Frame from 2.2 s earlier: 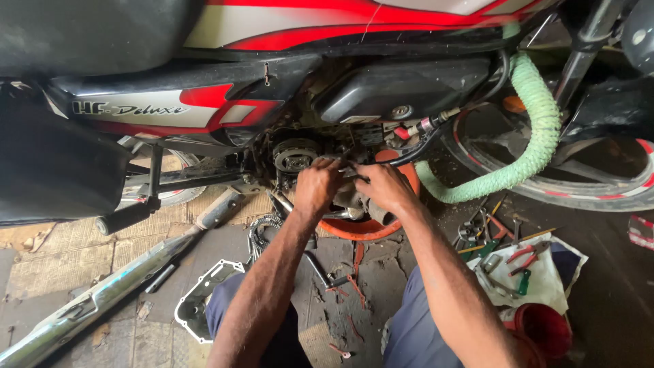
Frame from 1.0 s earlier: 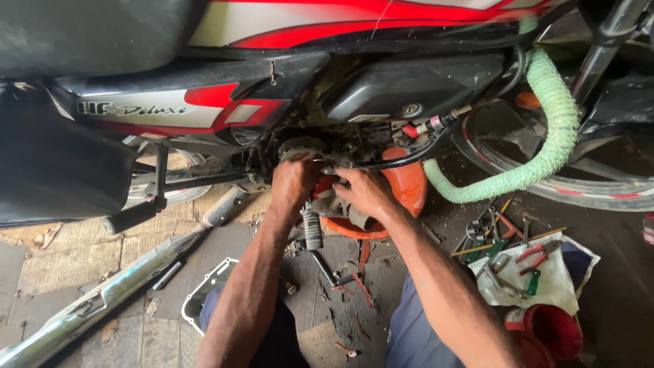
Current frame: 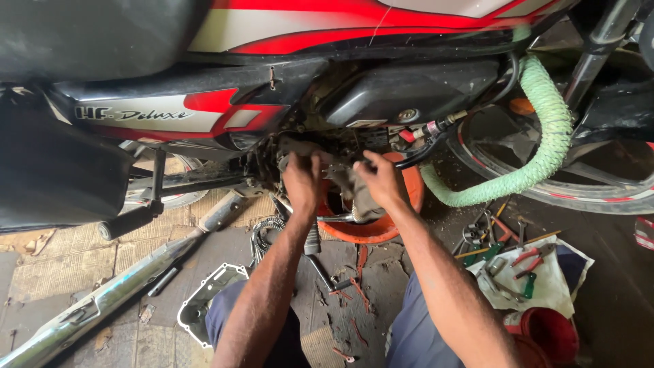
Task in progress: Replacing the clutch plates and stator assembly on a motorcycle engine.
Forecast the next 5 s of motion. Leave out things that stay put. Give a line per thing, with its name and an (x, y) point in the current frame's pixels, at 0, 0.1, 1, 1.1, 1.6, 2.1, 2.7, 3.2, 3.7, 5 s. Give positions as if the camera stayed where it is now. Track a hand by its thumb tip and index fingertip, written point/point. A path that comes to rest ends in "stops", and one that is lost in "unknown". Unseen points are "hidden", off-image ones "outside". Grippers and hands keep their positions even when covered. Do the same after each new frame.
dirty grey-brown rag: (362, 198) (357, 186) (365, 178) (364, 178) (359, 187) (370, 179) (367, 178) (378, 171) (379, 178) (371, 191)
flat steel scraper blade: (305, 149) (317, 153) hidden hidden hidden (344, 156) (344, 166) hidden hidden hidden
left hand: (315, 154)/(310, 154) (333, 162)/(331, 158) (281, 155)/(281, 146) (292, 162)/(294, 150) (324, 179)/(329, 160) (347, 188)/(352, 153) (347, 187)/(342, 157) (318, 171)/(313, 154) (323, 169)/(320, 155) (287, 160)/(286, 171)
right hand: (355, 165)/(364, 150) (355, 159)/(362, 146) (358, 157)/(361, 143) (357, 160)/(363, 142) (352, 165)/(355, 148) (360, 145)/(353, 143) (365, 141)/(367, 144) (387, 135)/(387, 134) (382, 139)/(381, 138) (371, 153)/(367, 151)

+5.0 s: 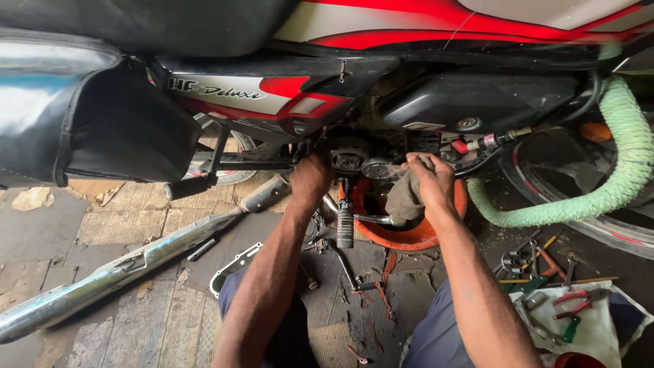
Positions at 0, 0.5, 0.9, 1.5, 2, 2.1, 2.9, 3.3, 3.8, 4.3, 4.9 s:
dirty grey-brown rag: (405, 195) (402, 194) (409, 198) (403, 195) (346, 181) (361, 174) (395, 219) (409, 199) (380, 210) (370, 231) hidden
flat steel scraper blade: hidden hidden hidden hidden hidden hidden (409, 175) (421, 164) (386, 174) (377, 177) (350, 156)
left hand: (328, 153)/(325, 164) (333, 153)/(331, 155) (321, 160)/(320, 166) (329, 169)/(325, 175) (373, 203)/(379, 190) (377, 197)/(383, 183) (401, 193)/(383, 164) (402, 208)/(401, 196) (377, 186)/(367, 169) (364, 192)/(367, 171) (354, 173)/(344, 146)
right hand: (411, 159)/(408, 156) (405, 159)/(401, 156) (410, 162)/(406, 159) (416, 160)/(410, 162) (370, 175)/(369, 164) (386, 167)/(384, 160) (415, 163)/(402, 162) (445, 154)/(424, 152) (393, 170)/(381, 174) (374, 189)/(371, 184) (363, 171)/(354, 163)

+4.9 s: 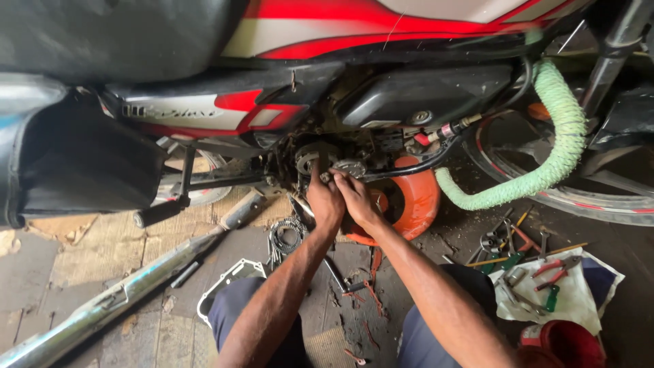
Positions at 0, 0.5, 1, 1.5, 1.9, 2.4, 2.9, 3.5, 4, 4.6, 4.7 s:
dirty grey-brown rag: hidden hidden hidden hidden hidden hidden hidden (363, 197) (357, 201) (351, 206) (341, 197)
flat steel scraper blade: (324, 164) (317, 160) (337, 154) (342, 158) (347, 161) (329, 148) (335, 153) (374, 149) (389, 185) (351, 167) (339, 153)
left hand: (330, 180)/(317, 154) (327, 173)/(314, 156) (348, 167)/(335, 152) (352, 170)/(337, 154) (353, 180)/(349, 166) (341, 176)/(334, 154) (341, 184)/(336, 161) (366, 202)/(360, 163) (375, 217)/(371, 192) (338, 181)/(332, 178) (329, 170)/(322, 165)
right hand: (339, 177)/(330, 170) (335, 172)/(326, 167) (352, 168)/(345, 163) (357, 171)/(351, 171) (357, 176)/(346, 179) (347, 171)/(341, 170) (346, 179)/(341, 177) (364, 176)/(359, 172) (378, 200)/(368, 202) (351, 185)/(346, 190) (344, 179)/(339, 181)

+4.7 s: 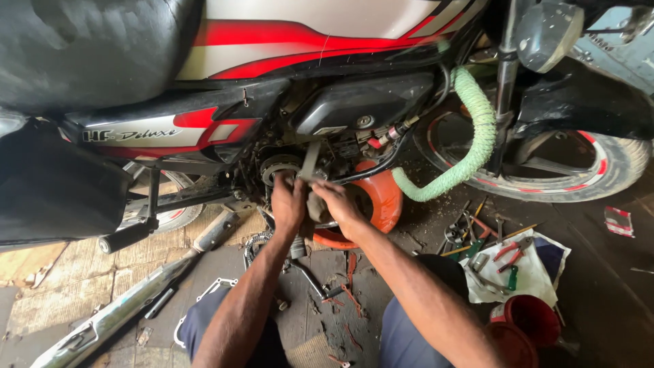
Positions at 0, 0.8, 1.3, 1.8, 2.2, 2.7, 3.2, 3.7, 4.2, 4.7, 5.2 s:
dirty grey-brown rag: (316, 206) (317, 176) (317, 201) (354, 150) (329, 169) (330, 179) (333, 181) (335, 181) (323, 178) (328, 163) (320, 167)
flat steel scraper blade: (310, 163) (278, 163) (309, 166) (289, 147) (303, 169) (314, 169) (318, 171) (318, 167) (295, 169) (273, 178) hidden
left hand: (301, 181)/(294, 176) (285, 174)/(280, 177) (306, 189)/(304, 176) (288, 170)/(278, 162) (302, 181)/(296, 172) (303, 175)/(310, 168) (309, 177)/(315, 171) (313, 176)/(312, 173) (299, 181)/(294, 178) (269, 189)/(268, 187) (270, 188)/(273, 171)
right hand: (316, 188)/(313, 190) (332, 164)/(326, 156) (310, 179)/(307, 174) (362, 146)/(368, 132) (329, 175)/(334, 152) (333, 176)/(335, 161) (340, 179)/(340, 165) (349, 181)/(347, 162) (337, 181)/(328, 165) (316, 166)/(330, 153) (333, 171)/(322, 154)

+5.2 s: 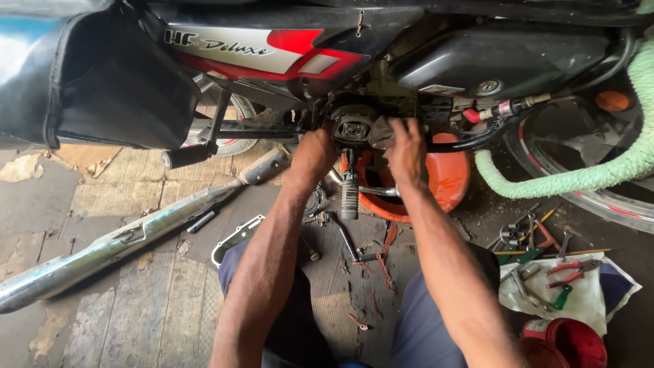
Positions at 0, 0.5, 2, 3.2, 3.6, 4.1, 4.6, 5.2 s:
dirty grey-brown rag: (383, 133) (411, 136) (366, 126) (389, 158) (321, 211) (322, 232) (352, 265) (359, 242)
flat steel scraper blade: hidden hidden hidden (355, 150) (325, 179) (335, 196) (351, 198) (367, 200)
left hand: (328, 142)/(335, 126) (327, 136)/(332, 127) (359, 133)/(348, 120) (361, 161)/(337, 123) (313, 201)/(298, 164) (308, 235)/(306, 219) (339, 285)/(344, 275) (354, 238)/(361, 224)
right hand: (395, 141)/(390, 120) (408, 143)/(409, 136) (371, 134)/(368, 126) (419, 131)/(405, 131) (330, 173)/(320, 169) (322, 207)/(315, 203) (367, 275)/(368, 260) (438, 189)/(423, 183)

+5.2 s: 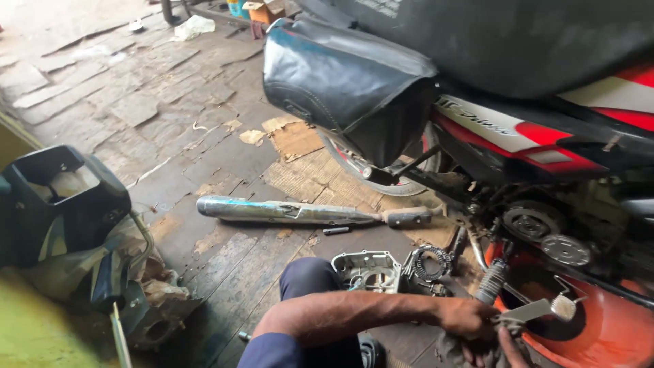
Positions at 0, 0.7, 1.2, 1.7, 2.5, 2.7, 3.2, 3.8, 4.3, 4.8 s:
dirty grey-brown rag: (475, 346) (557, 310) (553, 319) (535, 335) (518, 314) (527, 311) (564, 320) (556, 335) (525, 329) (550, 334)
flat steel scraper blade: (524, 313) (527, 289) (525, 298) (502, 310) (468, 328) (482, 329) (526, 304) (509, 294) hidden hidden
left hand: (492, 337)/(501, 330) (514, 309)/(522, 291) (518, 315)/(522, 323) (499, 340)/(494, 340) (493, 310)/(495, 317) (506, 317)/(505, 325) (508, 312)/(501, 318) (493, 295)/(498, 289) (513, 329)/(509, 322) (408, 269)/(405, 267)
right hand: (612, 359)/(589, 340) (576, 293)/(563, 277) (562, 298)/(540, 284) (531, 312)/(517, 311) (510, 299)/(499, 295) (520, 296)/(512, 290) (553, 308)/(552, 306) (569, 311)/(552, 306) (537, 324)/(510, 306) (585, 315)/(558, 308)

